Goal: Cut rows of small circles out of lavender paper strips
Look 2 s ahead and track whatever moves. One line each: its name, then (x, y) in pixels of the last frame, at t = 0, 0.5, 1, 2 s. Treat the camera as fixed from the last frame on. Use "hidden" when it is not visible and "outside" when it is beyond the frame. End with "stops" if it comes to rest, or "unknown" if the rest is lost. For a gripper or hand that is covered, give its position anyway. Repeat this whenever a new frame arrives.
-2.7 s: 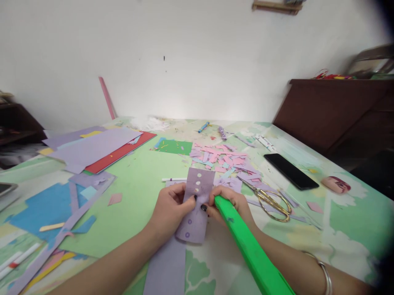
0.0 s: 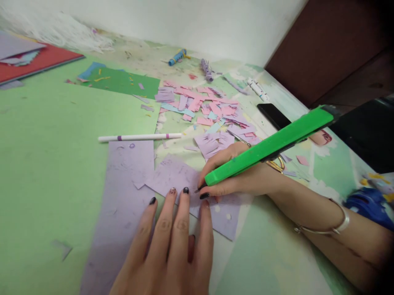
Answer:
green utility knife: (270, 147) (268, 145) (271, 142) (280, 145)

